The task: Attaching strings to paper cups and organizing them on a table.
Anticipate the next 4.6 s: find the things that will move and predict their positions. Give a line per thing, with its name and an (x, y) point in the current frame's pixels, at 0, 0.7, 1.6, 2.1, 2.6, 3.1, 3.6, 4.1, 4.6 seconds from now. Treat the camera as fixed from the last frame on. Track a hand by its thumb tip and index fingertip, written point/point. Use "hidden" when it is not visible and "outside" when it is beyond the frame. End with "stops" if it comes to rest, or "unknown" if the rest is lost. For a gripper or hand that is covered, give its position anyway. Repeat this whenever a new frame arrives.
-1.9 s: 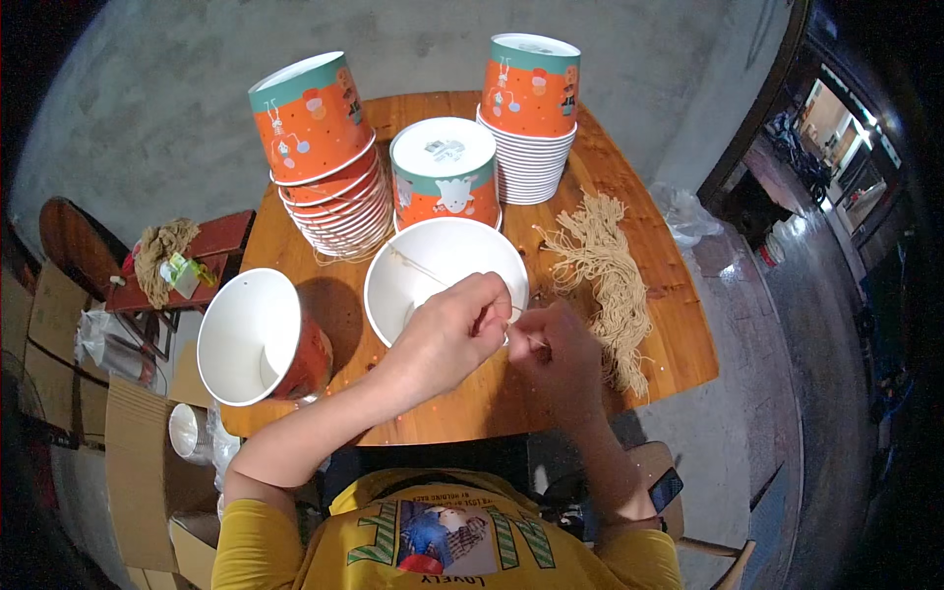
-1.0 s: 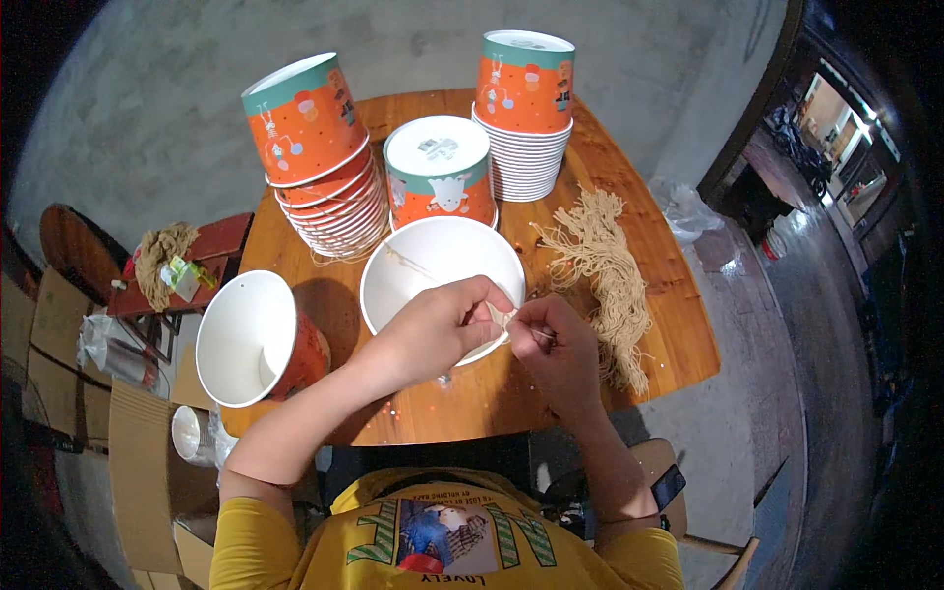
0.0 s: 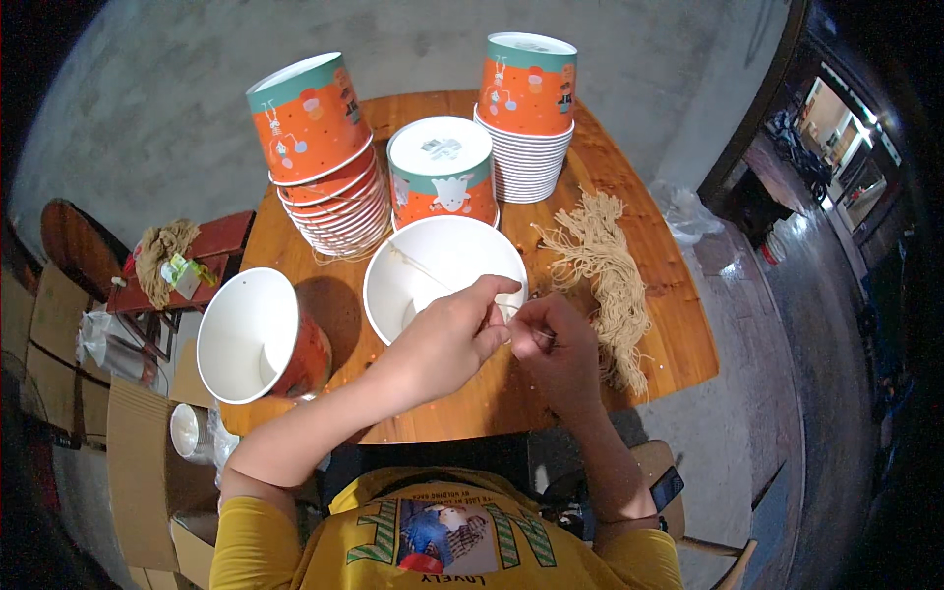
left hand: (505, 334)/(511, 294) (496, 325)/(495, 317) (506, 333)/(511, 311) (507, 324)/(505, 288) stops
right hand: (516, 334)/(527, 323) (514, 332)/(526, 325) (519, 331)/(532, 323) (521, 335)/(529, 316) (528, 325)/(533, 318) (527, 330)/(526, 322) (532, 321)/(523, 329) (521, 321)/(526, 319) (522, 324)/(528, 313)

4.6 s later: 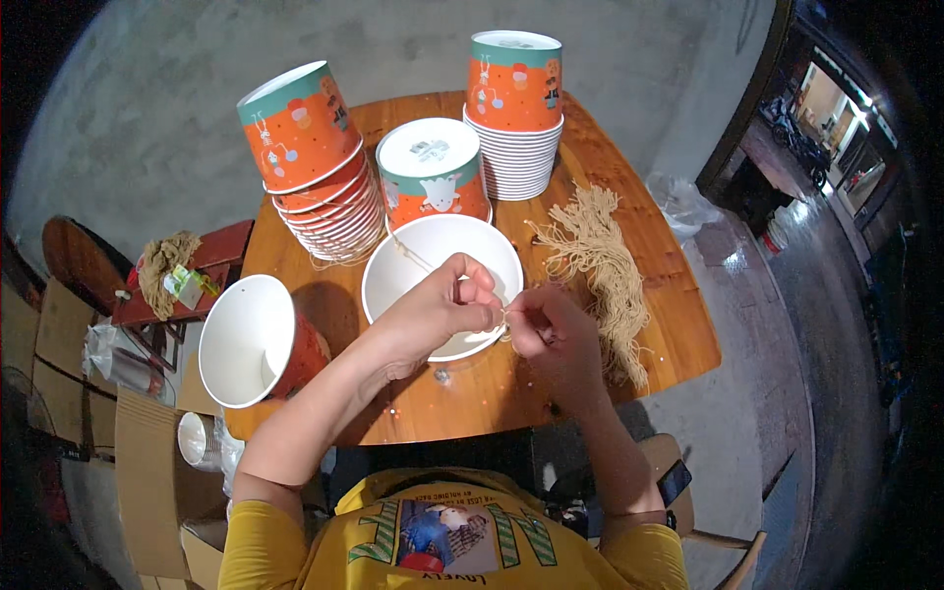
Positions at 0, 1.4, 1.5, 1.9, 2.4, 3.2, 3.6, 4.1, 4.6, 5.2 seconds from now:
left hand: (497, 319)/(488, 287) (499, 322)/(495, 293) (499, 321)/(493, 292) (497, 321)/(490, 296) (500, 321)/(493, 296) (498, 319)/(491, 296) (501, 330)/(499, 301) (489, 325)/(486, 319) (486, 317)/(480, 314) (480, 314)/(471, 306)
right hand: (512, 319)/(518, 308) (522, 320)/(528, 308) (518, 327)/(527, 315) (512, 328)/(521, 314) (518, 323)/(517, 317) (511, 329)/(519, 308) (513, 318)/(521, 308) (524, 317)/(526, 307) (523, 318)/(527, 305) (506, 343)/(515, 334)

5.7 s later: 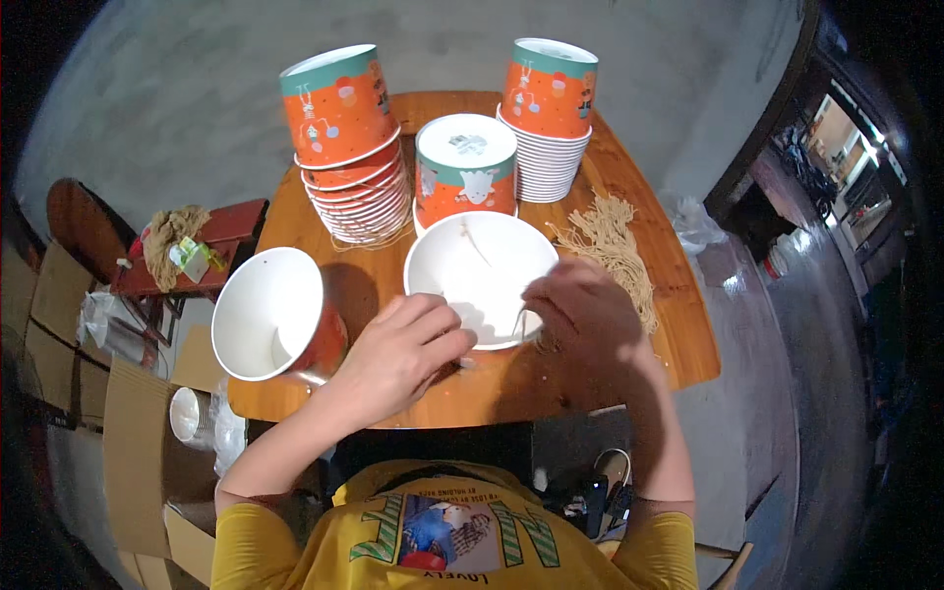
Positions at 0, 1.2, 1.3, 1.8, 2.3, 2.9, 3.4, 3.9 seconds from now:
orange and teal paper cup: (481, 280) (455, 262) (451, 262) (443, 275) (422, 337) outside (341, 67) (342, 119)
piece of twine: (487, 265) (466, 259) (462, 259) (456, 250) hidden hidden hidden hidden
left hand: (451, 362)/(461, 339) (471, 337)/(466, 318) (475, 342)/(461, 320) (450, 345)/(440, 327) (335, 226)/(357, 235) (241, 66)/(251, 67) (208, 232)/(219, 228) (206, 284)/(218, 273)
right hand: (535, 304)/(537, 298) (483, 266)/(489, 270) (478, 264)/(485, 269) (469, 279)/(470, 275) (526, 318)/(509, 276) (437, 38)/(427, 47) (388, 99)/(387, 109) (383, 198)/(383, 200)

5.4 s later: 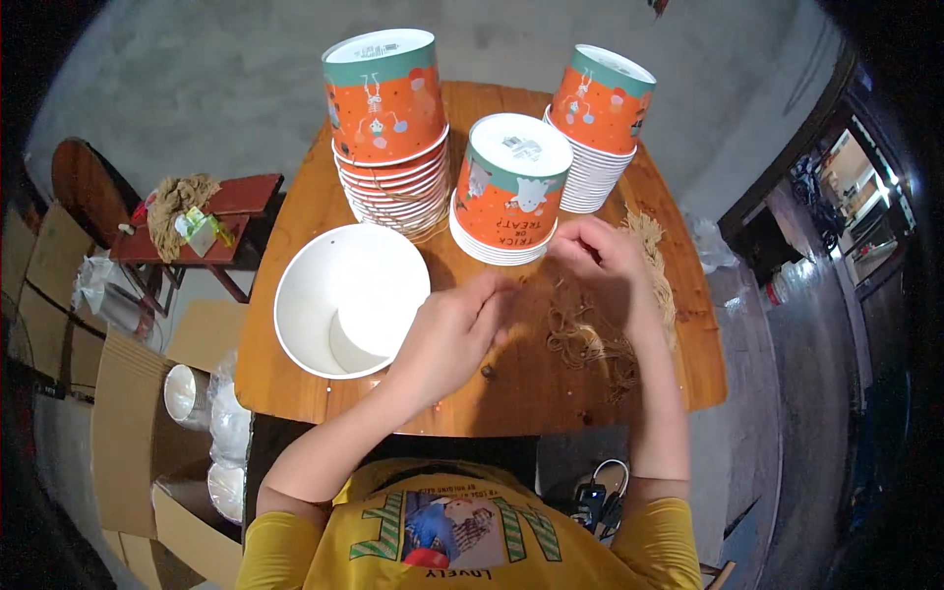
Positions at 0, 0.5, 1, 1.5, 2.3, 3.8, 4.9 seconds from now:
orange and teal paper cup: (351, 301) (351, 301) (351, 301) (351, 301) (351, 301) (374, 310) (340, 308)
piece of twine: (534, 268) (516, 361) (467, 367) (475, 364) (481, 362) (507, 367) (496, 372)
left hand: (504, 295)/(510, 296) (472, 385)/(476, 367) (441, 419)/(442, 406) (390, 438)/(400, 414) (381, 424)/(390, 400) (370, 408)/(353, 392) (358, 375)/(377, 342)
right hand: (556, 244)/(556, 249) (573, 288)/(571, 279) (479, 391)/(469, 376) (418, 427)/(410, 397) (414, 413)/(413, 411) (384, 412)/(397, 412) (394, 375)/(406, 370)

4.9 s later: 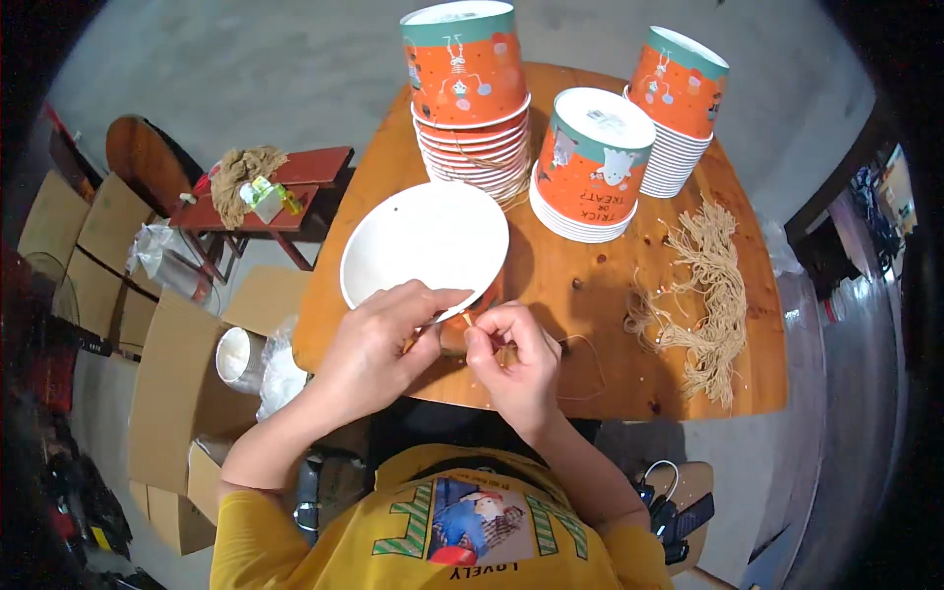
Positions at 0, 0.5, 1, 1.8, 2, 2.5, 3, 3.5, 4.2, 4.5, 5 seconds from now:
orange and teal paper cup: (425, 257) (437, 258) (433, 257) (433, 254) (457, 259) stops
piece of twine: (578, 342) hidden hidden (483, 302) (482, 278) (512, 310) (532, 320) (538, 306) (524, 321) (515, 313) (516, 315)
left hand: (433, 333)/(458, 299) (447, 342)/(477, 302) (468, 322)/(463, 320) (480, 283)/(471, 280) (485, 307)/(494, 274) (497, 298)/(502, 296) (523, 309)/(527, 319) (524, 306)/(523, 323) (507, 321)/(518, 298) (511, 316)/(516, 287) (505, 326)/(503, 313)
right hand: (471, 337)/(485, 333) (473, 331)/(487, 324) (480, 335)/(488, 324) (500, 316)/(505, 308) (491, 309)/(494, 308) (543, 324)/(546, 320) (529, 283)/(539, 271) (536, 324)/(550, 309) (543, 320)/(552, 316) (521, 325)/(530, 320) (518, 326)/(536, 324)

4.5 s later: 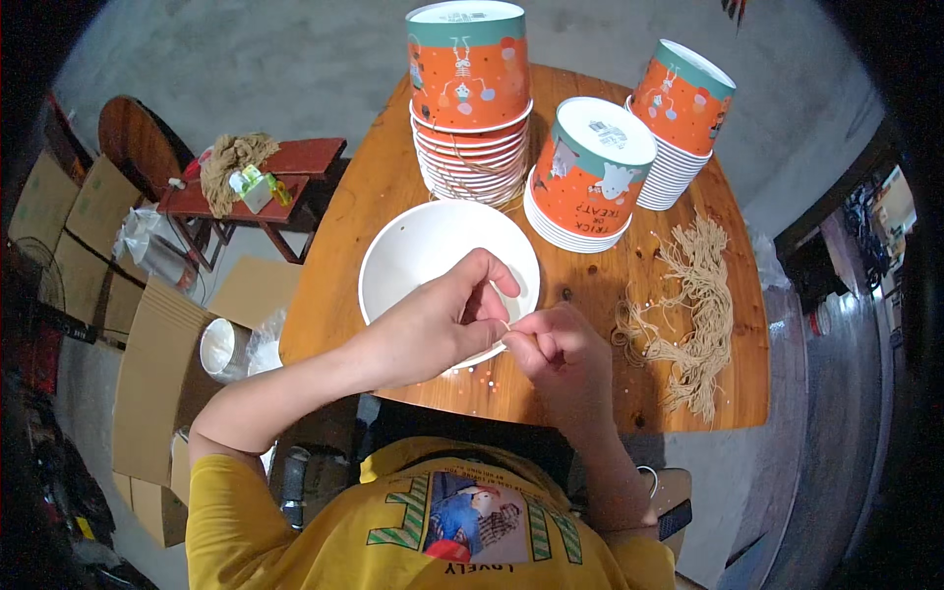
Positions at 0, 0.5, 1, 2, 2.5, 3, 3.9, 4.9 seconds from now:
orange and teal paper cup: (445, 265) (445, 265) (445, 265) (445, 265) (445, 265) (445, 265) (445, 265) (480, 278)
piece of twine: (506, 327) (507, 329) (503, 335) (519, 338) (519, 336) (504, 344) (516, 355) (519, 349)
left hand: (501, 331)/(508, 301) (495, 340)/(494, 327) (493, 339)/(493, 328) (512, 339)/(508, 306) (511, 340)/(512, 307) (477, 342)/(490, 336) (491, 338)/(488, 328) (453, 376)/(462, 350)
right hand: (511, 339)/(520, 334) (508, 339)/(526, 338) (504, 349)/(524, 336) (524, 348)/(527, 342) (521, 349)/(537, 335) (516, 356)/(532, 339) (497, 364)/(521, 335) (545, 346)/(544, 336)

